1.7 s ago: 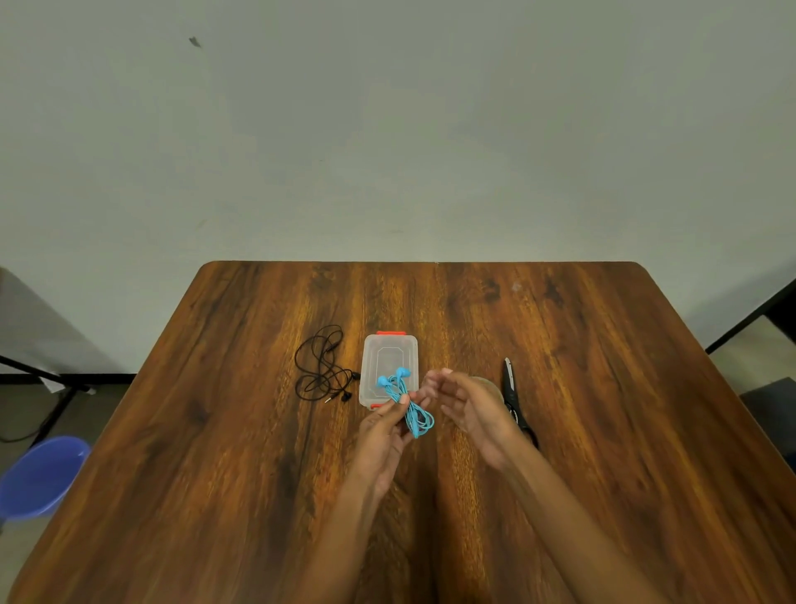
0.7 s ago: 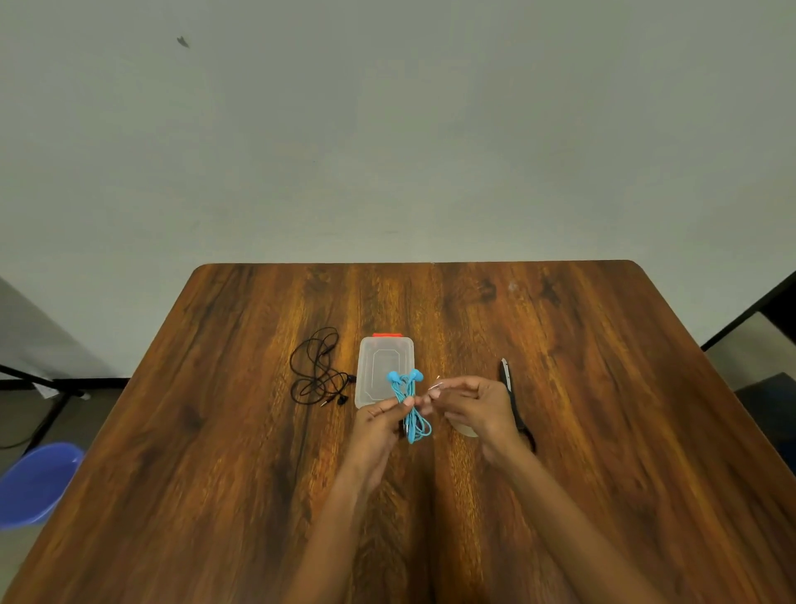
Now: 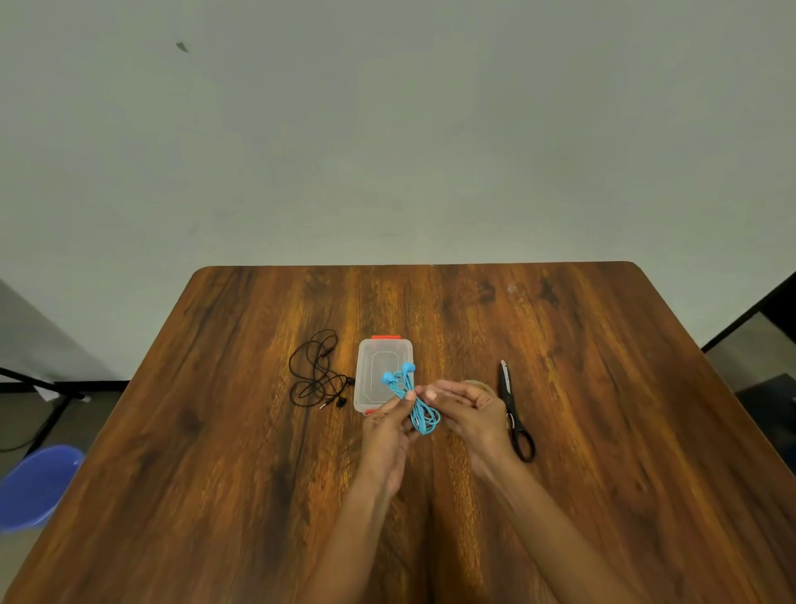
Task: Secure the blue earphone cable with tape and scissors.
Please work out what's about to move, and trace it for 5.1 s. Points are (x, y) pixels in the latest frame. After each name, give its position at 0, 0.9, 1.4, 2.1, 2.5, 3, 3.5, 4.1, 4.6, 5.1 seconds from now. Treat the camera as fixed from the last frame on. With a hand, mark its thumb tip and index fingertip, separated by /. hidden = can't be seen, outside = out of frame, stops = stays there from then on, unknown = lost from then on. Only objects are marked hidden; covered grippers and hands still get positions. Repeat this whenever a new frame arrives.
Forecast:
blue earphones: (414, 400) (426, 410) (418, 412) (425, 409) (433, 411) (434, 416) (433, 416) (428, 418) stops
left hand: (413, 396)/(423, 389) (428, 405)/(439, 399) (413, 409)/(422, 400) (423, 407)/(435, 396) (429, 409)/(442, 396) (428, 409)/(444, 400) (428, 413)/(431, 406) (427, 421)/(426, 410) (427, 419)/(430, 405) (421, 418)/(420, 407)
right hand: (427, 394)/(434, 384) (429, 410)/(438, 402) (426, 410)/(430, 408) (430, 408)/(434, 411) (431, 415)/(417, 418) (433, 420)/(422, 414) (436, 416)/(433, 410) (436, 417)/(434, 414) (435, 425)/(433, 418) (430, 413)/(427, 410)

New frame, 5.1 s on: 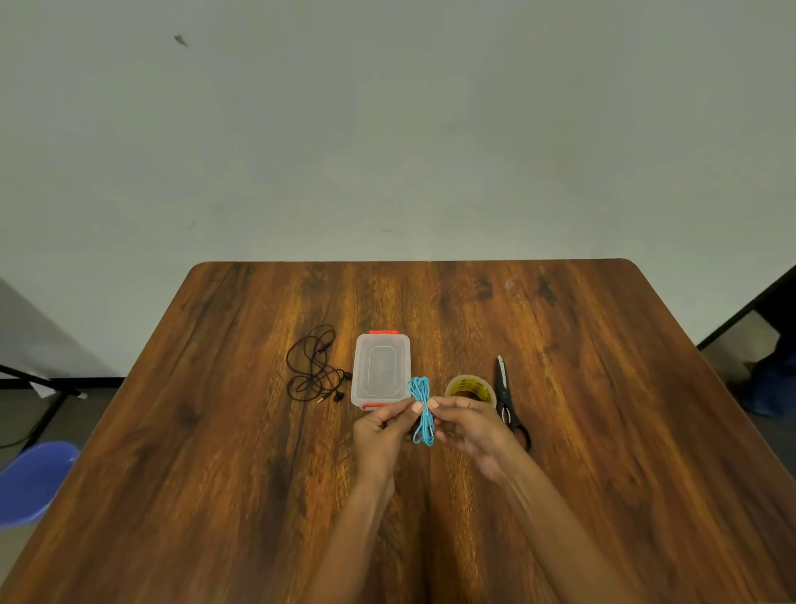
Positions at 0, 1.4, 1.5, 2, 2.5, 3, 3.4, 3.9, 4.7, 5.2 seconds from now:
blue earphones: (423, 410) (427, 411) (425, 412) (430, 409) (427, 411) (430, 419) (432, 422) (431, 424) (413, 413) (395, 413)
left hand: (418, 410)/(417, 399) (423, 408)/(426, 395) (421, 407)/(425, 393) (424, 407)/(430, 389) (420, 407)/(426, 400) (430, 417)/(434, 407) (432, 420)/(433, 410) (432, 423)/(434, 413) (412, 409)/(421, 409) (402, 413)/(380, 392)
right hand: (427, 405)/(424, 402) (429, 405)/(426, 403) (427, 406)/(425, 404) (434, 413)/(427, 403) (429, 408)/(427, 404) (427, 421)/(426, 414) (435, 426)/(430, 415) (431, 425)/(429, 417) (440, 412)/(431, 405) (431, 408)/(426, 400)

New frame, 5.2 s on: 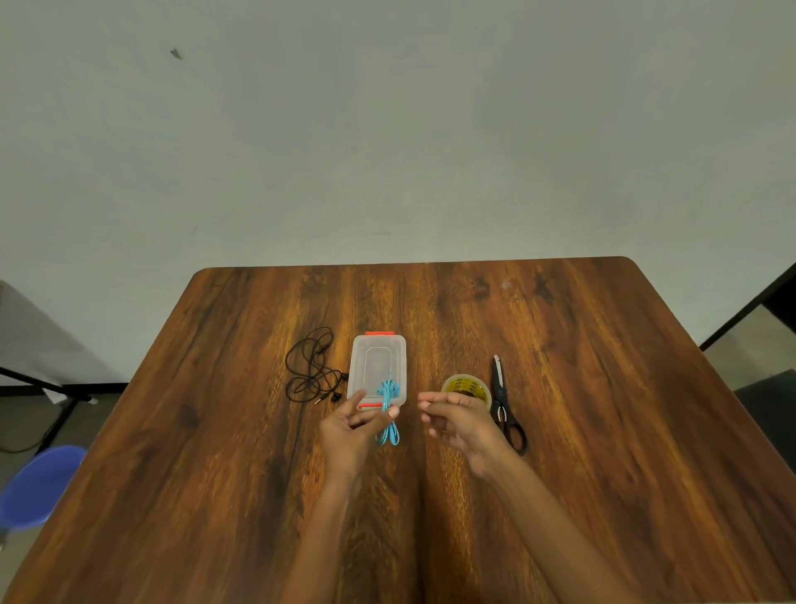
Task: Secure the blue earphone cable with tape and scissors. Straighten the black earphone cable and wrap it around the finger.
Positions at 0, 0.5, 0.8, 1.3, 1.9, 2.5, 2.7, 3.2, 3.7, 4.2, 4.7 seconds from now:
blue earphones: (388, 411) (259, 436) (202, 455) (202, 442) (195, 459) stops
black earphones: (313, 367) (313, 367) (313, 367) (313, 367) (307, 367) (296, 436) (296, 436) (299, 432) (307, 438) (298, 446) (290, 438)
left hand: (393, 411)/(372, 391) (259, 433)/(247, 437) (198, 453)/(195, 461) (193, 434)/(195, 436) (259, 410)/(267, 408) (285, 439)/(293, 438) (286, 439)/(293, 437) (301, 426)/(296, 398) (309, 397)/(311, 392) (308, 404)/(310, 396) (271, 393)/(272, 385)
right hand: (421, 405)/(417, 397) (341, 414)/(338, 409) (286, 416)/(284, 411) (283, 423)/(279, 417) (310, 417)/(302, 392) (354, 469)/(333, 458) (351, 437)/(355, 431) (331, 428)/(327, 418) (333, 407)/(331, 398) (317, 405)/(306, 389) (320, 403)/(321, 397)

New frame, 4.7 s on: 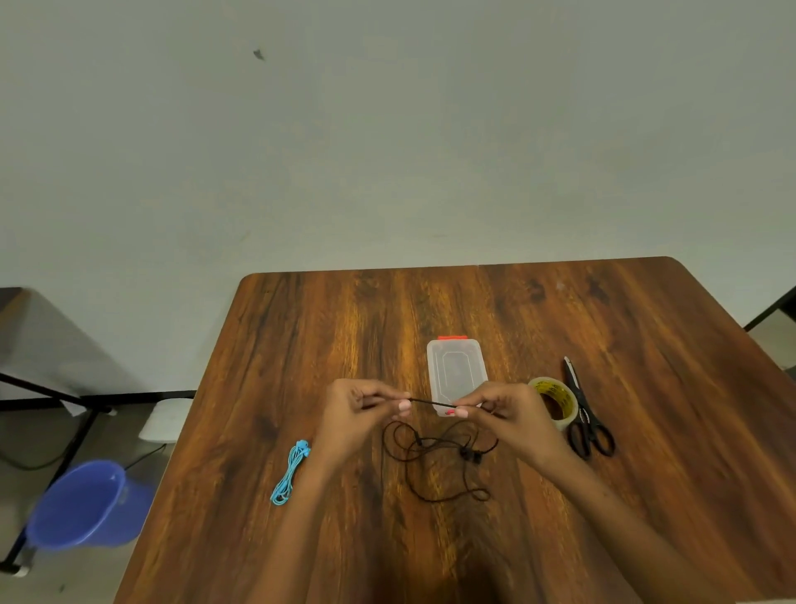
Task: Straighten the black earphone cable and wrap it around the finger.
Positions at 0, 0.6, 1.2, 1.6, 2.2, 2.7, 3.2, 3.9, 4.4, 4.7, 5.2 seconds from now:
black earphones: (435, 450) (459, 448) (462, 443) (464, 441) (463, 443) (455, 444) (450, 445) (470, 441) (449, 432) (450, 431) (456, 434)
left hand: (408, 403)/(410, 395) (389, 415)/(392, 393) (399, 401)/(411, 383) (395, 411)/(399, 380) (426, 411)/(436, 392) (407, 411)/(408, 371) (422, 403)/(435, 390) (458, 408)/(471, 385) (408, 396)/(422, 382) (414, 399)/(419, 363) (435, 397)/(452, 389)
right hand: (456, 412)/(454, 406) (459, 400)/(458, 404) (471, 405)/(470, 400) (476, 396)/(476, 396) (452, 417)/(452, 410) (474, 407)/(473, 404) (474, 415)/(473, 406) (463, 406)/(463, 403) (490, 410)/(489, 406) (486, 401)/(486, 401) (474, 407)/(473, 406)

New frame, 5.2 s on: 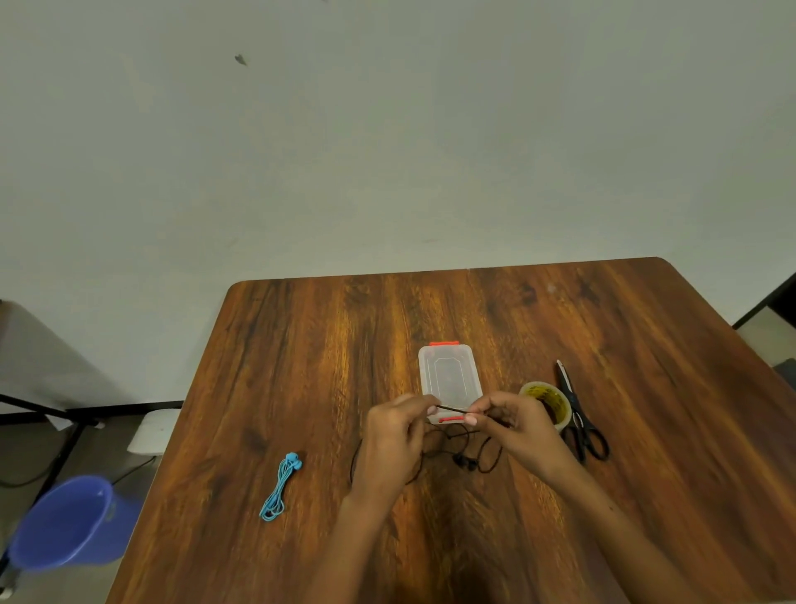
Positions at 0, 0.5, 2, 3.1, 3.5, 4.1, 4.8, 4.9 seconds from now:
black earphones: (446, 446) (443, 440) (440, 445) (441, 445) (439, 441) (444, 445) (450, 466) (451, 465)
left hand: (424, 408)/(442, 400) (402, 406)/(415, 375) (411, 411)/(424, 403) (416, 422)/(442, 402) (390, 409)/(414, 377) (427, 409)/(443, 389) (448, 414)/(451, 379) (455, 418)/(467, 394)
right hand: (465, 417)/(464, 416) (476, 418)/(472, 417) (478, 444)/(472, 440) (456, 425)/(455, 428) (480, 418)/(477, 421) (461, 411)/(458, 411) (459, 419)/(457, 419) (453, 418)/(450, 417)

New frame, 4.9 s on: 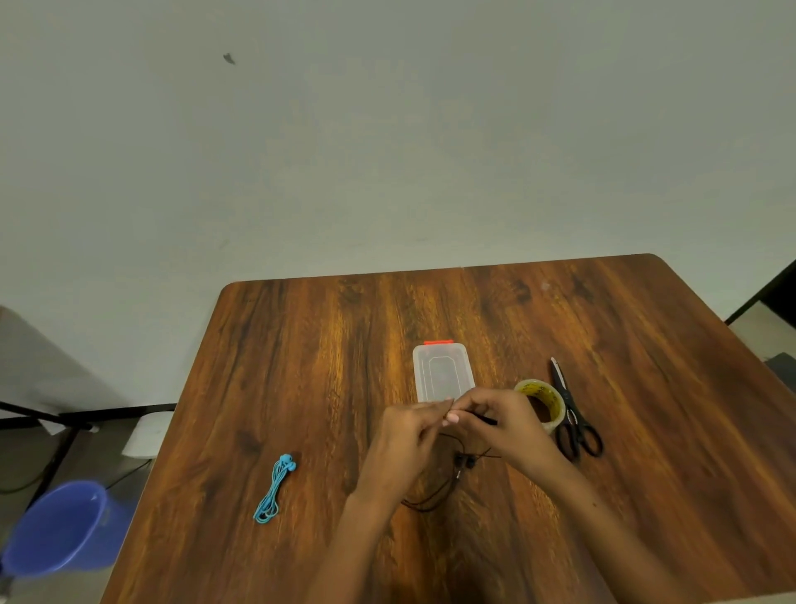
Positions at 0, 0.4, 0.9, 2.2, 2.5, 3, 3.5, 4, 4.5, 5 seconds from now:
black earphones: (445, 463) (437, 458) (439, 456) (440, 450) (443, 449) (437, 452) (433, 449) (433, 454) stops
left hand: (449, 416)/(461, 392) (410, 410)/(425, 391) (450, 392)/(439, 367) (445, 381)/(445, 381) (437, 379)/(438, 382) (453, 393)/(449, 403) (448, 387)/(444, 398) (438, 386)/(436, 397) (418, 393)/(420, 406) (424, 412)/(424, 375)
right hand: (447, 416)/(444, 415) (474, 421)/(465, 408) (460, 403)/(457, 395) (477, 386)/(466, 373) (472, 419)/(466, 404) (445, 428)/(468, 383) (440, 406)/(449, 388) (453, 404)/(456, 411) (485, 421)/(478, 439) (468, 419)/(468, 432)

